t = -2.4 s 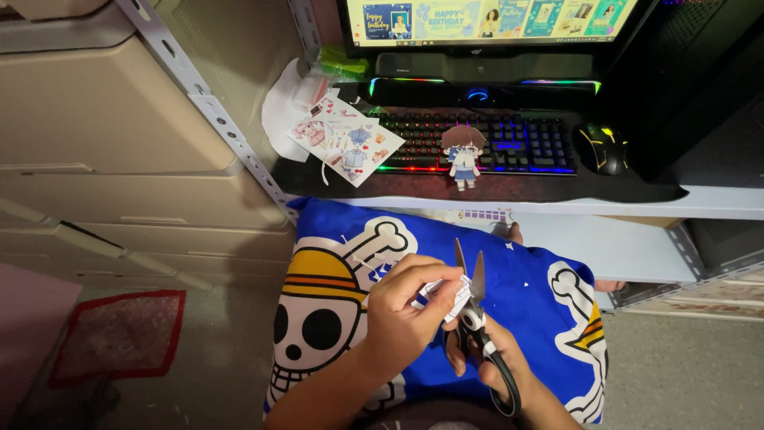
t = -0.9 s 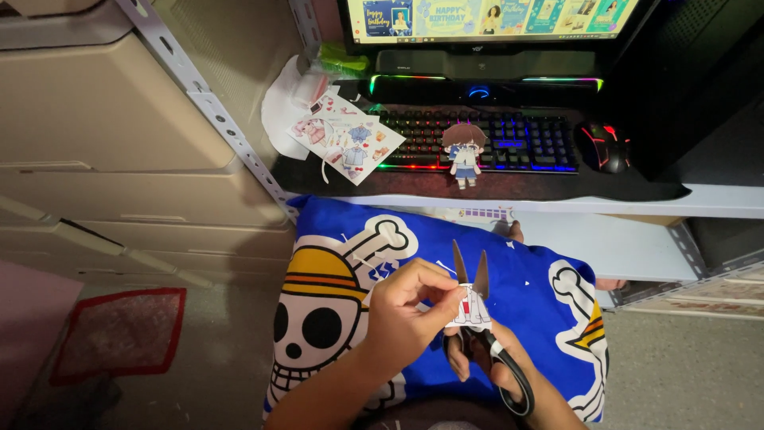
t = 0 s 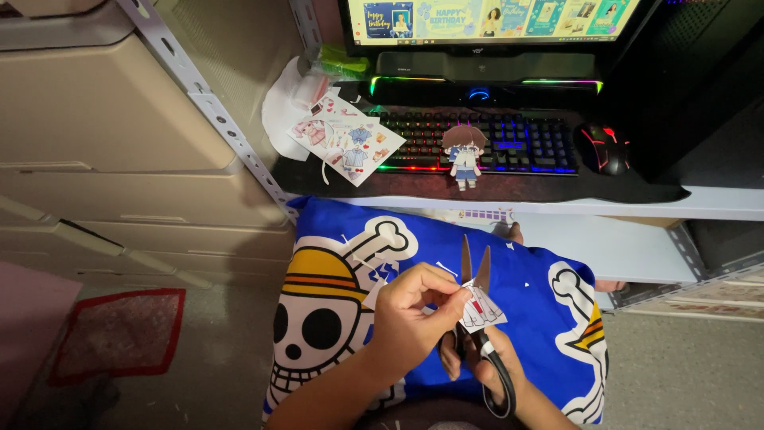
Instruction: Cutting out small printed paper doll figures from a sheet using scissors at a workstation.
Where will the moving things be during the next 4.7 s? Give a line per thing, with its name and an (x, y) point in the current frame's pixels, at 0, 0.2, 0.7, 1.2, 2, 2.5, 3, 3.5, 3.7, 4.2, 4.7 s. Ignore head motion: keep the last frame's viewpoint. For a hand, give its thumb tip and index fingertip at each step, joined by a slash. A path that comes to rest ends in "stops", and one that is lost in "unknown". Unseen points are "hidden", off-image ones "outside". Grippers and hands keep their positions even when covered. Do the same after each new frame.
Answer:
small white paper outfit cutout with red detail: (479, 308) (477, 308) (476, 309) (444, 295) (446, 273) stops
left hand: (467, 295)/(457, 296) (465, 294)/(456, 295) (462, 293)/(454, 291) (442, 277)/(437, 259) (449, 287)/(440, 254) (453, 289)/(441, 258) (456, 292)/(443, 263) (456, 293)/(443, 265) (457, 292)/(443, 265) (457, 294)/(443, 265) (454, 288)/(440, 254)
right hand: (484, 369)/(441, 332) (482, 369)/(441, 333) (480, 367)/(445, 339) (471, 367)/(438, 331) (478, 363)/(445, 318) (479, 363)/(445, 315) (479, 362)/(447, 309) (480, 364)/(447, 308) (479, 362)/(447, 307) (478, 359)/(449, 300) (477, 358)/(448, 309)

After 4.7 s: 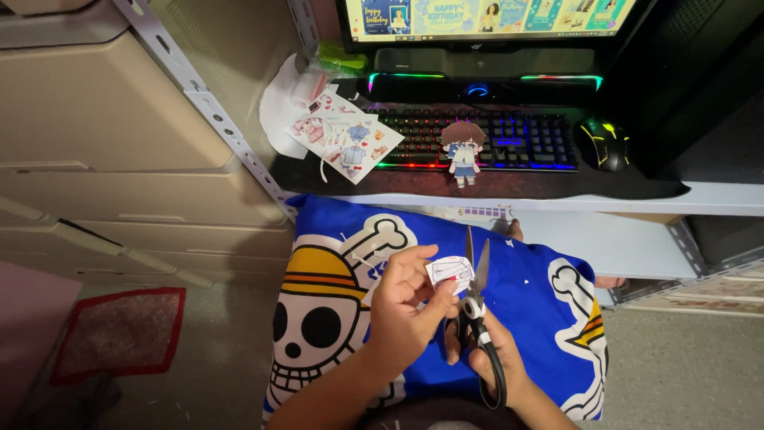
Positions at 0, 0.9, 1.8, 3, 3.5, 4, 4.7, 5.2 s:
left hand: (452, 287)/(438, 252) (446, 275)/(441, 257) (447, 276)/(443, 260) (450, 290)/(440, 255) (456, 300)/(446, 262) stops
right hand: (476, 357)/(447, 308) (480, 371)/(444, 328) (478, 370)/(443, 326) (494, 370)/(446, 326) (493, 363)/(450, 325) (488, 363)/(450, 320) stops

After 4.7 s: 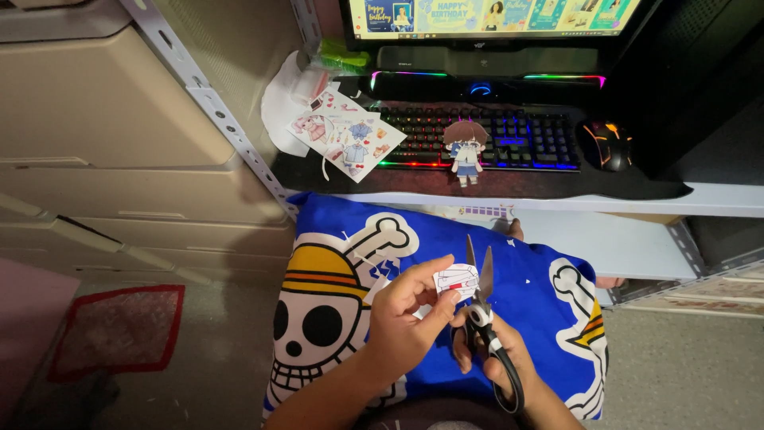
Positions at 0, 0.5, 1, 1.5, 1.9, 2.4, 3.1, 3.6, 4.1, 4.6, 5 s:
left hand: (455, 296)/(452, 261) (455, 296)/(452, 262) (456, 297)/(454, 262) (458, 300)/(454, 264) (459, 300)/(456, 266) (453, 295)/(449, 257) (448, 291)/(448, 255) (448, 290)/(449, 254) (446, 283)/(445, 261) (453, 288)/(449, 271) (458, 292)/(459, 275)

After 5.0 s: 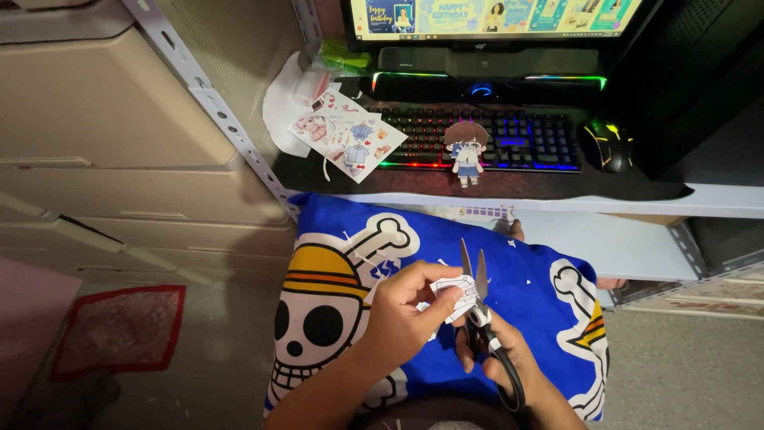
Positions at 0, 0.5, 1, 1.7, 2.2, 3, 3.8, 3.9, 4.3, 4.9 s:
black-handled scissors: (479, 317) (480, 318) (478, 320) (478, 317) (477, 317) (475, 320) (502, 290) (518, 278) (524, 268) (466, 317)
small white paper outfit cutout with red detail: (456, 295) (461, 299) (460, 300) (461, 298) (463, 298) (465, 304) (444, 300) (447, 303) (447, 288) (442, 273)
left hand: (458, 292)/(459, 275) (462, 295)/(464, 278) (460, 293)/(467, 277) (460, 292)/(462, 278) (463, 295)/(461, 279) (465, 300)/(458, 285) (448, 298)/(450, 265) (455, 303)/(453, 264) (458, 303)/(452, 258) (452, 287)/(453, 275)
right hand: (491, 366)/(452, 322) (494, 369)/(448, 309) (497, 373)/(445, 312) (492, 362)/(445, 312) (489, 360)/(446, 308) (477, 363)/(443, 330) (469, 336)/(469, 292) (469, 321)/(478, 279) (468, 300)/(486, 271) (465, 373)/(442, 313)

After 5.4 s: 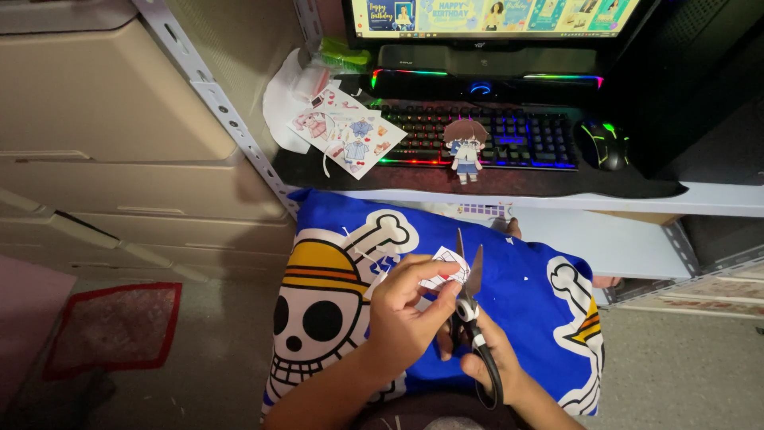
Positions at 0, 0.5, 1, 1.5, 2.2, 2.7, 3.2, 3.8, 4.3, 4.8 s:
small white paper outfit cutout with red detail: (446, 269) (445, 270) (445, 268) (456, 263) (464, 265) (466, 265) (466, 265) (468, 265) stops
right hand: (469, 362)/(441, 300) (469, 360)/(435, 304) (471, 358)/(435, 310) (474, 365)/(438, 324) (484, 370)/(445, 330) (487, 370)/(448, 328) stops

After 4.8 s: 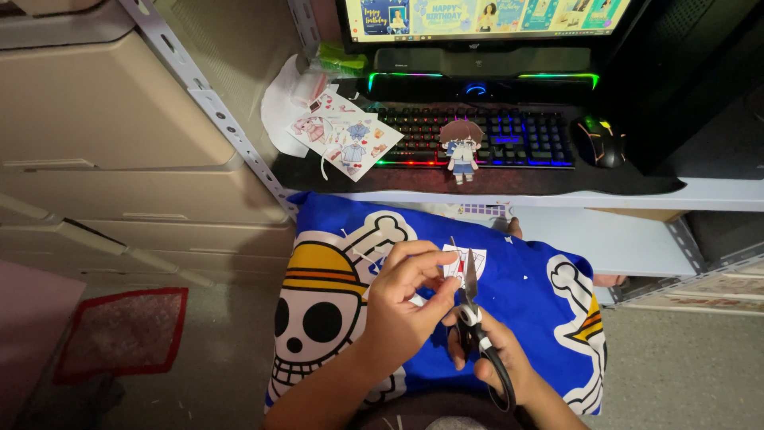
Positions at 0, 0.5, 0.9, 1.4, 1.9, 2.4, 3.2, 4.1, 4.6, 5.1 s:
small white paper outfit cutout with red detail: (464, 264) (464, 272) (462, 274) (460, 273) (459, 276) (460, 280) (459, 281) (459, 290) (458, 290) (464, 296)
left hand: (455, 280)/(455, 258) (457, 281)/(456, 271) (457, 284)/(458, 267) (457, 287)/(458, 269) (458, 293)/(459, 276) (454, 290)/(458, 283) (456, 294)/(459, 287) (456, 280)/(458, 270) (455, 279)/(457, 270) (461, 287)/(463, 278)
right hand: (483, 367)/(445, 324) (490, 370)/(444, 322) (494, 371)/(445, 323) (490, 368)/(444, 323) (497, 363)/(448, 316) (498, 361)/(450, 318) (492, 357)/(450, 316) (491, 363)/(448, 323) (488, 360)/(447, 322) (500, 364)/(447, 322)

